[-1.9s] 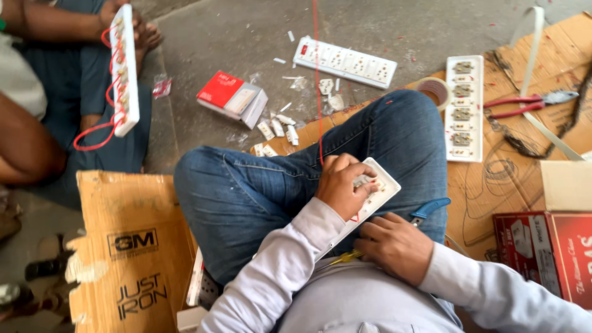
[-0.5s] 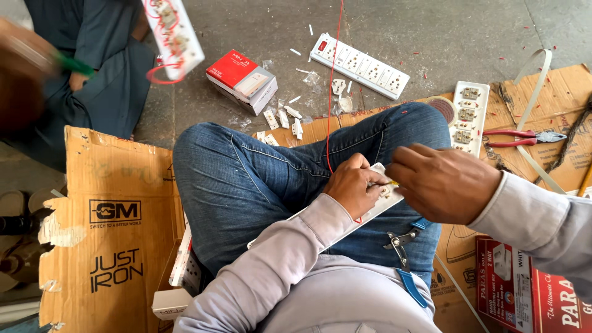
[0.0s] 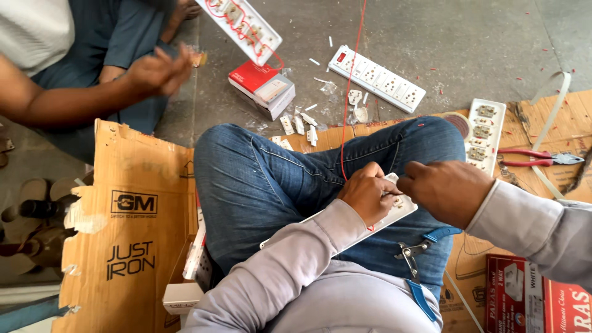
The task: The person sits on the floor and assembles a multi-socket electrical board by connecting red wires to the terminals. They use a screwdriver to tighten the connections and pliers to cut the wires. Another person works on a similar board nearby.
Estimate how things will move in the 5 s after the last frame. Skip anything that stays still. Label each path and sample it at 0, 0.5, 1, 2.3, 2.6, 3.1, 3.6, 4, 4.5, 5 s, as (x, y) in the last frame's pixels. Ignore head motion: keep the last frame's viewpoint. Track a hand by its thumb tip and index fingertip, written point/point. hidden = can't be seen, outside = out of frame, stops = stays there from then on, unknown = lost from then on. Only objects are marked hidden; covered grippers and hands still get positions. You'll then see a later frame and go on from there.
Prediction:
white socket board being wired: (352, 225) (349, 227) (347, 226) (339, 240) (339, 240) (339, 240) (341, 233) (343, 229) (353, 231) (375, 230)
small yellow screwdriver: (400, 190) (391, 193) hidden (368, 275) stops
blue-handled wire stripper: (418, 259) (418, 259) (418, 259) (418, 259) (418, 259) (418, 259) (418, 259) (418, 259) (416, 275) (420, 260)
long red wire: (348, 106) (345, 104) (347, 100) (372, 58) (410, 72) (327, 59) (345, 103) (349, 104) (347, 104) (372, 108)
left hand: (393, 199)/(398, 193) (394, 200)/(393, 199) (388, 197)/(392, 199) (427, 172)/(429, 172) (422, 174)/(423, 172) (401, 221)/(406, 220) (394, 231)/(399, 228) (395, 224)/(391, 224) (397, 223)/(395, 221) (404, 229)/(401, 225)
right hand: (418, 201)/(408, 189) (413, 200)/(409, 191) (407, 200)/(406, 200) (432, 214)/(434, 199) (419, 190)/(429, 176) (432, 198)/(437, 194) (444, 198)/(446, 189) (438, 234)/(458, 211) (411, 303)/(426, 248) (425, 285)/(408, 245)

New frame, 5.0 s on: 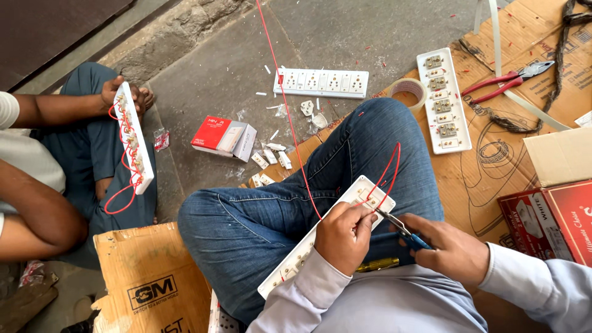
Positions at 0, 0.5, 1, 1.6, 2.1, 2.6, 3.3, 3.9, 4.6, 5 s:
white socket board being wired: (327, 240) (327, 243) (344, 262) stops
blue-handled wire stripper: (407, 234) (407, 235) (398, 246) (391, 244) (425, 214) (421, 219) (438, 223) (431, 221) (409, 271) (417, 285)
long red wire: (291, 125) (275, 126) (297, 117) (291, 119) (266, 109) (250, 85) (342, 78) (319, 89) (304, 99) (320, 105)
left hand: (372, 216)/(369, 213) (374, 228)/(368, 225) (365, 231)/(368, 226) (389, 244)/(354, 247) (344, 187)/(331, 174) (332, 154)/(328, 157) (390, 214)/(380, 177) (395, 212)/(398, 195) (373, 207)/(347, 209) (314, 215)/(354, 202)
right hand: (420, 257)/(394, 224) (422, 264)/(406, 241) (404, 267)/(383, 213) (401, 267)/(385, 230) (420, 249)/(407, 210) (417, 249)/(404, 209) (457, 259)/(426, 194) (440, 244)/(421, 199) (409, 292)/(390, 243) (363, 218)/(363, 188)

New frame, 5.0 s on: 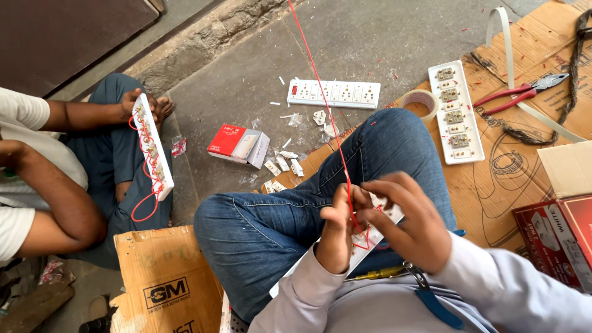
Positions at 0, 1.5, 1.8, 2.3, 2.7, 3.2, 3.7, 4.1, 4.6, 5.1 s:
long red wire: (328, 109) (333, 52) (329, 76) (307, 94) (335, 88) (348, 89) (335, 97) (333, 90) (330, 69) (328, 40)
left hand: (322, 213)/(361, 203) (338, 230)/(338, 223) (341, 223)/(343, 215) (344, 225)/(348, 216) (345, 222)/(346, 217) (349, 219)/(345, 212) (353, 227)/(357, 221) (348, 216)/(350, 198) (341, 220)/(348, 225) (350, 234)/(350, 225)
right hand: (369, 217)/(370, 189) (362, 201)/(356, 183) (371, 211)/(353, 192) (370, 226)/(352, 213) (358, 220)/(351, 212) (363, 222)/(355, 210) (366, 224)/(354, 211) (366, 214)/(358, 204) (369, 229)/(357, 217) (373, 234)/(369, 232)

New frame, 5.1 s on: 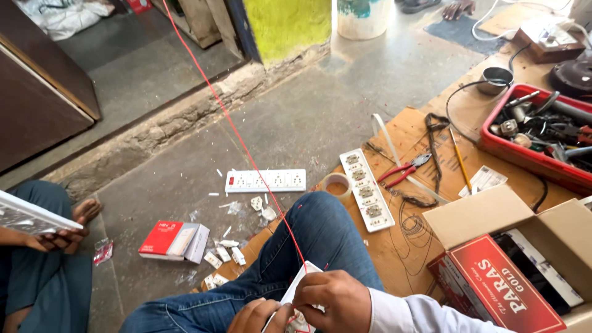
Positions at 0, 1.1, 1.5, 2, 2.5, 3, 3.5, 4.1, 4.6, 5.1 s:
white socket board being wired: (294, 305) (294, 305) (294, 305) (294, 305) (294, 305) (294, 305) (272, 300) (289, 297) (294, 293) (293, 295)
long red wire: (242, 143) (243, 168) (263, 185) (283, 193) (272, 190) (290, 190) (286, 190) (305, 190) (326, 193) (316, 194)
left hand: (288, 316)/(286, 306) (297, 315)/(293, 315) (302, 311)/(299, 304) (309, 275)/(312, 287) (293, 272)/(304, 277) (324, 272)/(318, 270) (309, 280)/(293, 268) (322, 282)/(318, 277) (321, 282)/(315, 270) (326, 278)/(318, 277)
right hand: (305, 309)/(301, 309) (307, 327)/(305, 322) (316, 308)/(312, 302) (325, 279)/(318, 269) (322, 249)/(319, 244) (341, 263)/(327, 252) (324, 261)/(314, 258) (335, 274)/(327, 272) (347, 282)/(336, 274) (347, 281)/(335, 276)

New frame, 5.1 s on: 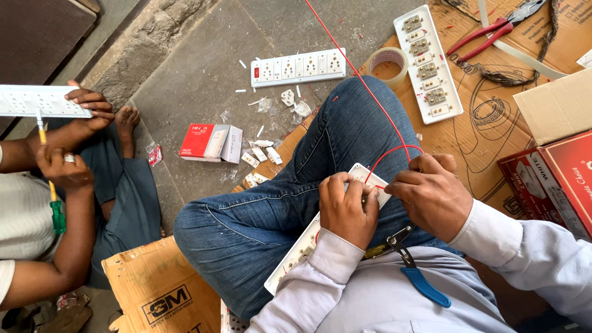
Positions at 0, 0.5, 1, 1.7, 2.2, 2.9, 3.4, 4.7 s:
white socket board being wired: (327, 231) (329, 232) (325, 230) (316, 238) (318, 237) (328, 233) (330, 236) (293, 246)
small yellow screwdriver: (373, 253) (373, 253) (373, 253) (373, 253) (373, 253) (373, 253) (373, 253) (357, 174)
long red wire: (370, 91) (369, 90) (365, 91) (353, 80) (352, 89) (363, 93) (359, 96) (309, 87)
left hand: (376, 193)/(366, 193) (380, 191)/(370, 190) (373, 195)/(372, 186) (378, 187)/(374, 187) (375, 191)/(375, 181) (377, 192)/(377, 188) (382, 193)/(383, 188) (366, 174)/(363, 171)
right hand: (402, 198)/(388, 192) (408, 194)/(384, 186) (399, 189)/(385, 186) (399, 180)/(395, 173) (393, 185)/(388, 181) (392, 189)/(390, 175) (393, 193)/(389, 184) (393, 165)/(365, 167)

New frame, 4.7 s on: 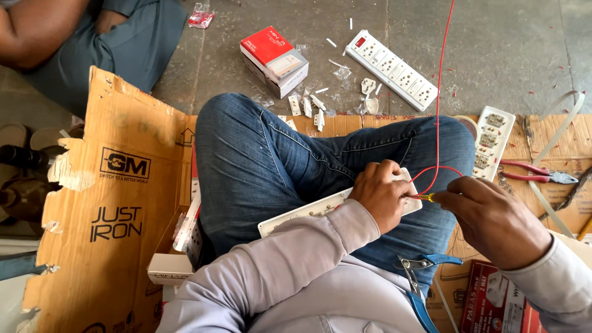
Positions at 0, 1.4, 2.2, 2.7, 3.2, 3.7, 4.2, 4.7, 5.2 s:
white socket board being wired: (340, 211) (347, 213) (347, 230) (347, 230) (346, 210) (349, 210) (352, 209) (342, 212) (332, 209)
small yellow screwdriver: (424, 197) (390, 249) (385, 248) stops
blue-handled wire stripper: (420, 277) (420, 277) (420, 277) (420, 277) (420, 277) (420, 277) (420, 277) (449, 284) (465, 248)
long red wire: (438, 102) (439, 83) (420, 78) (401, 79) (315, 92) (345, 115) (344, 111) (341, 122) (332, 120)
left hand: (413, 202)/(411, 198) (420, 174)/(424, 169) (420, 164)/(417, 156) (419, 171)/(416, 163) (372, 221)/(374, 217) (370, 213)/(372, 210) (372, 215)/(369, 211) (373, 213)/(372, 209) (366, 208)/(366, 207)
right hand: (457, 213)/(435, 198) (403, 265)/(398, 242) (434, 190)/(436, 164) (436, 182)/(426, 164) (492, 167)/(476, 154) (463, 180)/(464, 170) (453, 292)/(436, 260) (444, 296)/(437, 281) (480, 276)/(474, 261)

